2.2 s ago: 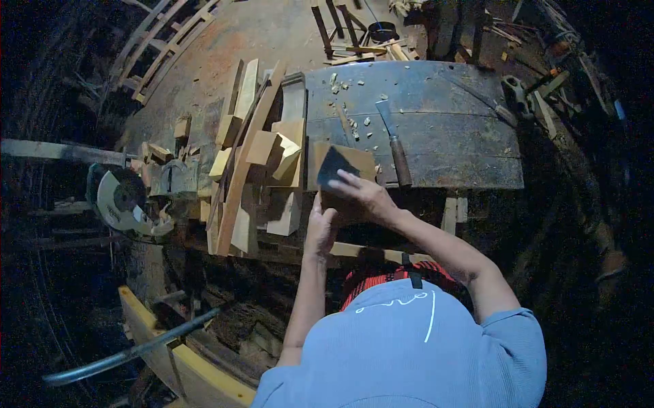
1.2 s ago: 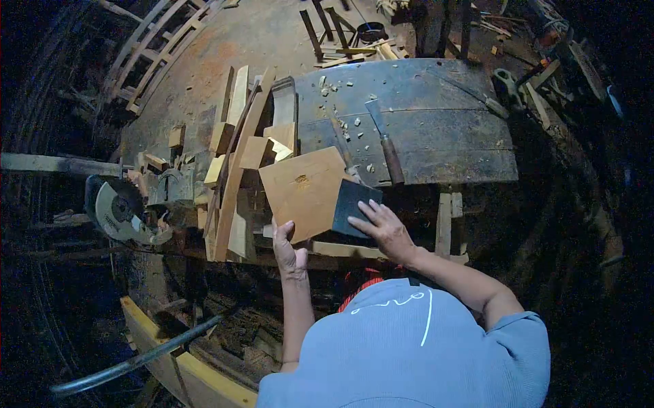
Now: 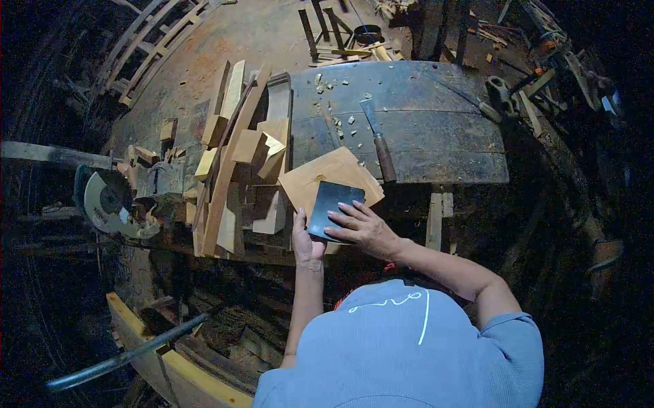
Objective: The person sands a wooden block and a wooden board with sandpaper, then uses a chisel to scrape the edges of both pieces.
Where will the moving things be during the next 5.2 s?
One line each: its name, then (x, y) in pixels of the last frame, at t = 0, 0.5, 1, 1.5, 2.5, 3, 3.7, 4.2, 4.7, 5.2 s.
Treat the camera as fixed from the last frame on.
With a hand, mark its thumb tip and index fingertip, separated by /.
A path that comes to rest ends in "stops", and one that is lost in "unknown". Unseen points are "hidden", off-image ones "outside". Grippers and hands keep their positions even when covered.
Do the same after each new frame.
square brown wooden board: (329, 187) (284, 184) (350, 160) (338, 182) (357, 159) (356, 178) (353, 197) (340, 183) (341, 192) (369, 214)
dark sandpaper sheet: (336, 211) (412, 149) (399, 148) (345, 148) (347, 162) (369, 140) (390, 164) (393, 177) (368, 171) (343, 169)
left hand: (300, 207)/(305, 198) (261, 195)/(260, 182) (341, 182)/(336, 167) (333, 181)/(325, 178) (341, 200)/(337, 182) (343, 206)/(346, 179) (323, 203)/(339, 199) (311, 208)/(326, 200) (314, 207)/(323, 195) (324, 216)/(327, 205)
right hand: (350, 235)/(328, 230) (421, 182)/(405, 155) (413, 186)/(399, 158) (356, 172)/(342, 157) (361, 186)/(344, 176) (378, 165)/(367, 149) (396, 189)/(384, 176) (398, 206)/(384, 192) (377, 195)/(362, 179) (366, 191)/(342, 181)

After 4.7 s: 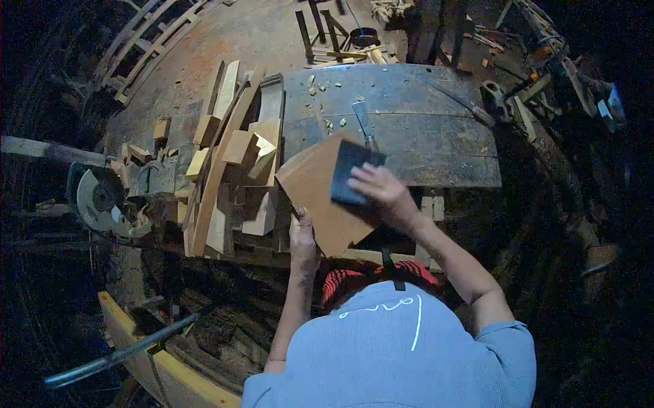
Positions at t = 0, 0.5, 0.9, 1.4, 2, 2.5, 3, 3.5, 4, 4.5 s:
square brown wooden board: (329, 194) (357, 217) (309, 184) (320, 200) (326, 184) (322, 181) (303, 172) (298, 177) (306, 197) (323, 216)
dark sandpaper sheet: (357, 173) (331, 171) (371, 204) (340, 147) (374, 107) (368, 143) (368, 191) (368, 205) (341, 208) (345, 183)
left hand: (302, 209)/(311, 197) (311, 218)/(315, 208) (285, 206)/(284, 194) (312, 227)/(307, 200) (308, 238)/(300, 215) (287, 216)/(286, 203) (284, 199)/(288, 189) (301, 210)/(303, 205) (305, 224)/(305, 224) (312, 237)/(306, 226)
right hand: (366, 198)/(350, 182) (354, 193)/(330, 183) (382, 228)/(365, 217) (361, 170)/(340, 153) (398, 135)/(383, 114) (381, 175)/(367, 150) (363, 205)/(364, 195) (366, 218)/(366, 208) (354, 228)/(335, 218) (357, 208)/(339, 191)

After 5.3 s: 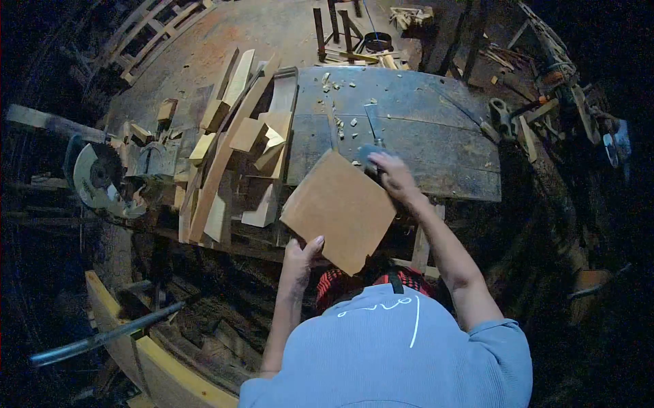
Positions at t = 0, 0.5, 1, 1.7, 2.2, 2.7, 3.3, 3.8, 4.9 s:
square brown wooden board: (339, 211) (295, 211) (292, 214) (292, 208) (285, 215) (312, 192) (341, 172) (339, 161) (382, 153)
dark sandpaper sheet: (372, 158) (462, 154) (463, 168) stops
wide chisel with wooden handle: (375, 129) (375, 129) (375, 129) (435, 142) (439, 152) (439, 152) (439, 144) (420, 184) (456, 187)
metal file with rag-wrapped handle: (333, 128) (333, 128) (333, 128) (333, 128) (336, 136) (467, 131) (473, 155) stops
left hand: (322, 237)/(318, 228) (279, 234)/(273, 226) (276, 237)/(271, 229) (279, 233)/(274, 225) (276, 243)/(270, 239) (294, 219)/(289, 214) (328, 189)/(324, 187) (331, 177)/(330, 174) (260, 140)/(237, 124)
right hand: (387, 173)/(372, 158) (465, 171)/(466, 153) (475, 159)/(497, 156) (431, 158)/(445, 143) (340, 162)/(354, 151) (462, 146)/(471, 135) (432, 159)/(447, 142) (416, 220)/(427, 192) (435, 216)/(448, 196)

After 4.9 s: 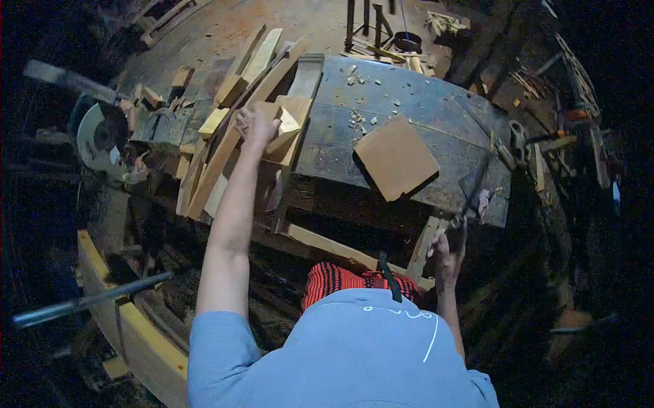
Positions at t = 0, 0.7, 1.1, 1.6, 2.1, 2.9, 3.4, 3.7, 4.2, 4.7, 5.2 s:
wide chisel with wooden handle: (468, 209) (365, 215) (347, 220) (343, 211) (348, 202) (388, 175) (347, 211) (344, 201) (378, 162) (360, 212) (368, 180)
small brown wooden block: (265, 115) (299, 161) (301, 154) (295, 149) (311, 150) (309, 167) (315, 151) (318, 155) (348, 184) (315, 152) (340, 175)
left hand: (276, 123)/(253, 103) (275, 163)/(309, 147) (261, 165)/(293, 145) (273, 158)/(296, 141) (317, 162)/(288, 141) (273, 160)/(329, 146) (276, 140)/(308, 129) (279, 148)/(306, 138) (312, 165)/(338, 155) (293, 147)/(304, 139) (319, 167)/(330, 153)
right hand: (442, 235)/(458, 216) (376, 266)/(374, 226) (369, 275)/(363, 236) (363, 266)/(359, 227) (365, 252)/(364, 215) (395, 219)/(398, 186) (365, 260)/(364, 223) (364, 257)/(359, 221) (384, 212)/(387, 178) (375, 262)/(374, 225) (375, 234)/(379, 195)

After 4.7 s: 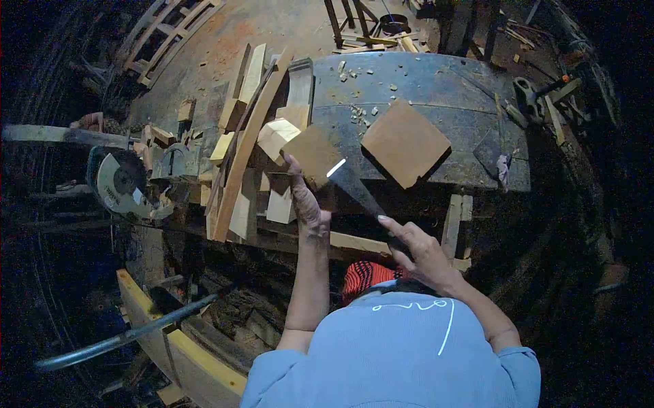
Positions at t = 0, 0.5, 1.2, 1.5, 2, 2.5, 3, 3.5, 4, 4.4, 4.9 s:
wide chisel with wooden handle: (370, 206) (370, 173) (366, 221) (364, 201) (376, 170) (373, 217) (367, 212) (366, 178) (369, 226) (365, 223) (356, 206)
small brown wooden block: (312, 157) (343, 175) (312, 164) (320, 167) (329, 187) (319, 172) (313, 175) (345, 190) (321, 165) (319, 170) (330, 177)
left hand: (287, 158)/(301, 146) (316, 171)/(329, 155) (282, 165)/(303, 154) (321, 172)/(300, 155) (300, 169)/(340, 161) (284, 165)/(319, 153) (290, 164)/(314, 155) (318, 171)/(343, 163) (277, 161)/(307, 147) (274, 163)/(303, 147) (285, 169)/(320, 155)
right hand: (394, 253)/(384, 217) (388, 225)/(383, 186) (395, 267)/(381, 230) (391, 251)/(380, 213) (397, 220)/(392, 183) (404, 267)/(387, 231) (394, 258)/(382, 225) (391, 231)/(382, 192) (397, 272)/(384, 238) (396, 266)/(379, 235) (383, 253)/(369, 218)

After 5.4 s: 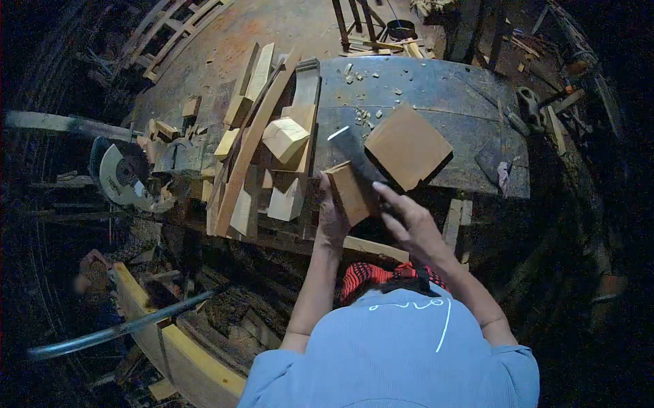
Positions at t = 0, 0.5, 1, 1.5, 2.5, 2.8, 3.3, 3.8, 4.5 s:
wide chisel with wooden handle: (368, 172) (382, 200) (391, 184) (397, 215) (426, 187) (448, 195) (444, 189) (427, 193) (416, 203)
small brown wooden block: (350, 193) (334, 175) (359, 188) (353, 170) (383, 168) (402, 151) stops
pale angled wooden block: (285, 140) (285, 140) (285, 140) (285, 140) (285, 140) (285, 140) (283, 134) (297, 140) (302, 138)
long curved wooden plank: (247, 140) (247, 140) (247, 140) (247, 140) (247, 140) (247, 140) (247, 140) (266, 142) (270, 141)
left hand: (315, 172)/(349, 166) (295, 166)/(327, 158) (331, 177)/(355, 166) (365, 186)/(336, 149) (399, 175)/(370, 154) (422, 150)/(396, 121) (291, 128)/(253, 142) (311, 145)/(277, 139) (311, 138)/(280, 144)
right hand: (387, 223)/(378, 188) (398, 244)/(391, 211) (406, 227)/(403, 195) (412, 253)/(408, 223) (432, 223)/(432, 195) (448, 229)/(454, 201) (446, 222)/(450, 196) (431, 230)/(433, 204) (423, 236)/(424, 210)

